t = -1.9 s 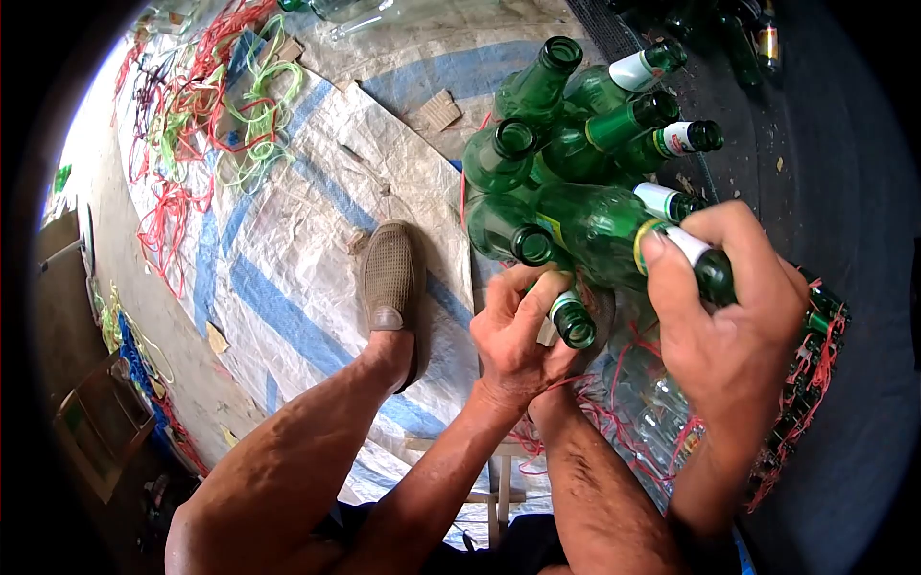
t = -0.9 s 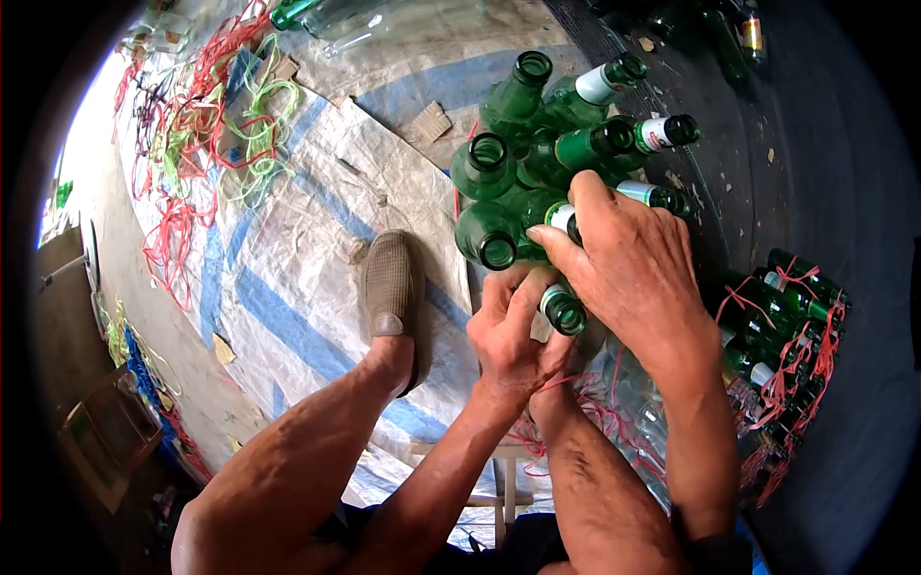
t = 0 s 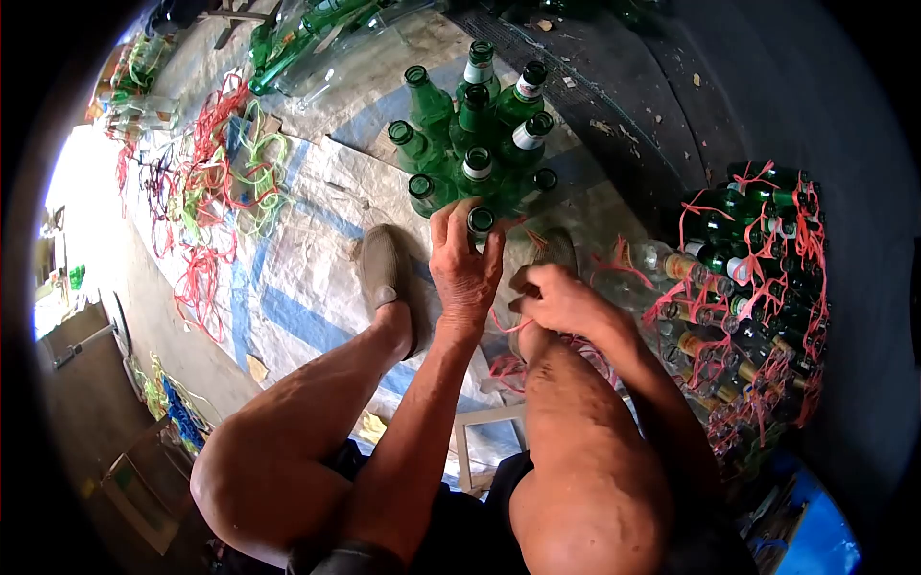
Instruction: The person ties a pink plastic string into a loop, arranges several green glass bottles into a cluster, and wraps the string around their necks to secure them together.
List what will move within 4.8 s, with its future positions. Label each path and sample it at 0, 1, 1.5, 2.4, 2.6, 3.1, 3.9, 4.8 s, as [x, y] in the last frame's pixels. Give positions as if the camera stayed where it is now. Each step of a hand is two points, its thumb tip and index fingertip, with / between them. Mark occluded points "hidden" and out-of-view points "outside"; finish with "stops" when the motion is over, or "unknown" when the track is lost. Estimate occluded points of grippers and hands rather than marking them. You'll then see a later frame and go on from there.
pink plastic string: [509, 325] [528, 295] [564, 251] [526, 180] [523, 175] [514, 153] [546, 192] [557, 224]
left hand: [495, 222]/[478, 198] [480, 261]/[470, 249] [531, 251]/[513, 215] [532, 202]/[517, 164] [530, 202]/[518, 165] [529, 200]/[520, 164] [532, 193]/[520, 166] [542, 243]/[549, 212]
right hand: [520, 303]/[523, 292] [545, 301]/[544, 315] [604, 273]/[612, 278] [557, 166]/[559, 168] [545, 157]/[549, 157] [535, 126]/[539, 128] [570, 203]/[574, 207] [561, 251]/[558, 242]

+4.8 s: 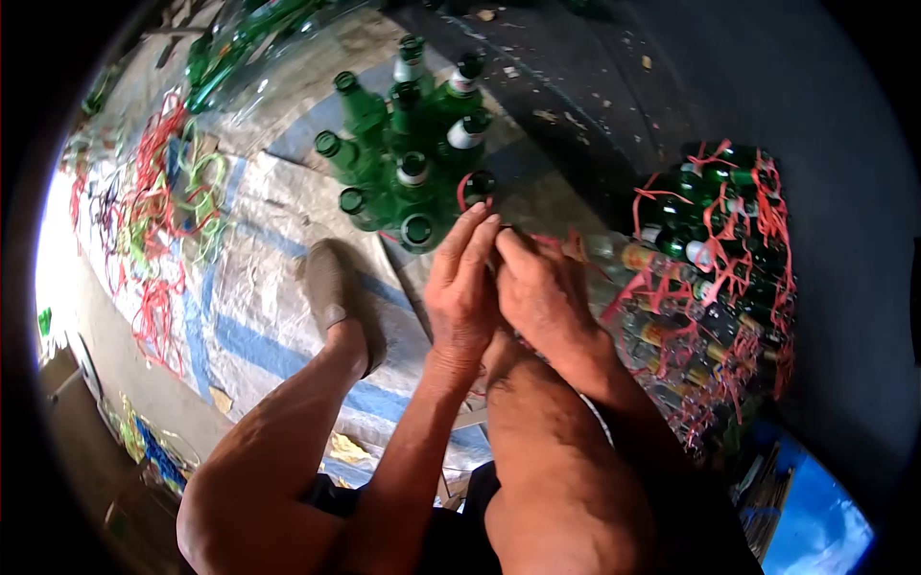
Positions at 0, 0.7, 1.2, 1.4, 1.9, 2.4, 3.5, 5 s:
pink plastic string: [501, 230] [492, 271] [520, 311] [532, 319] [568, 289] [383, 108] [329, 112] [344, 92]
left hand: [487, 250]/[491, 216] [467, 254]/[469, 240] [447, 251]/[453, 243] [439, 253]/[451, 246] [422, 251]/[449, 254] [361, 254]/[395, 262] [338, 222]/[369, 241] [462, 266]/[446, 239]
right hand: [508, 256]/[504, 247] [522, 297]/[523, 296] [601, 385]/[605, 389] [653, 393]/[652, 395] [775, 337]/[763, 330] [425, 30]/[426, 30] [360, 46]/[384, 46] [506, 103]/[501, 117]

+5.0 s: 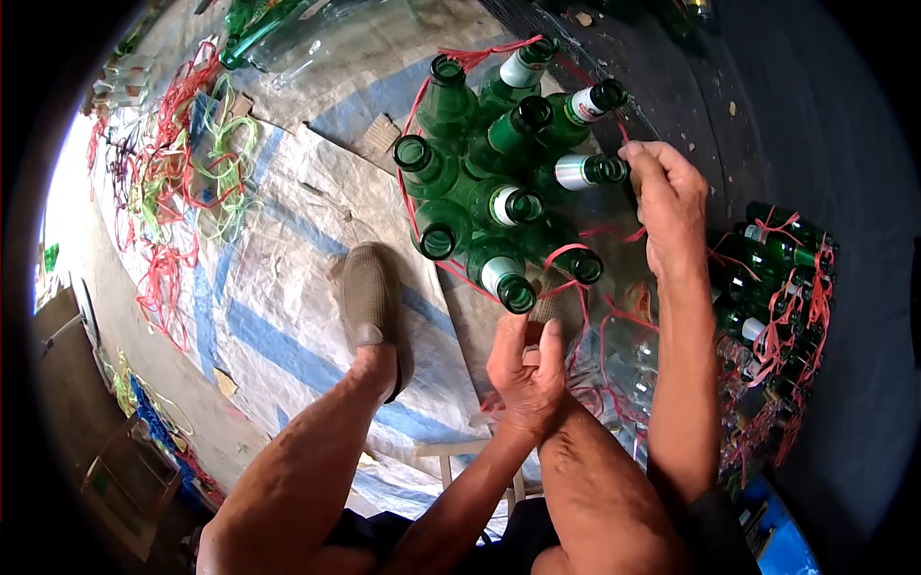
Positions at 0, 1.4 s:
pink plastic string: [432, 79] [483, 46]
left hand: [544, 327]/[532, 293] [567, 264]/[552, 229]
right hand: [635, 151]/[623, 165] [610, 241]/[605, 229]

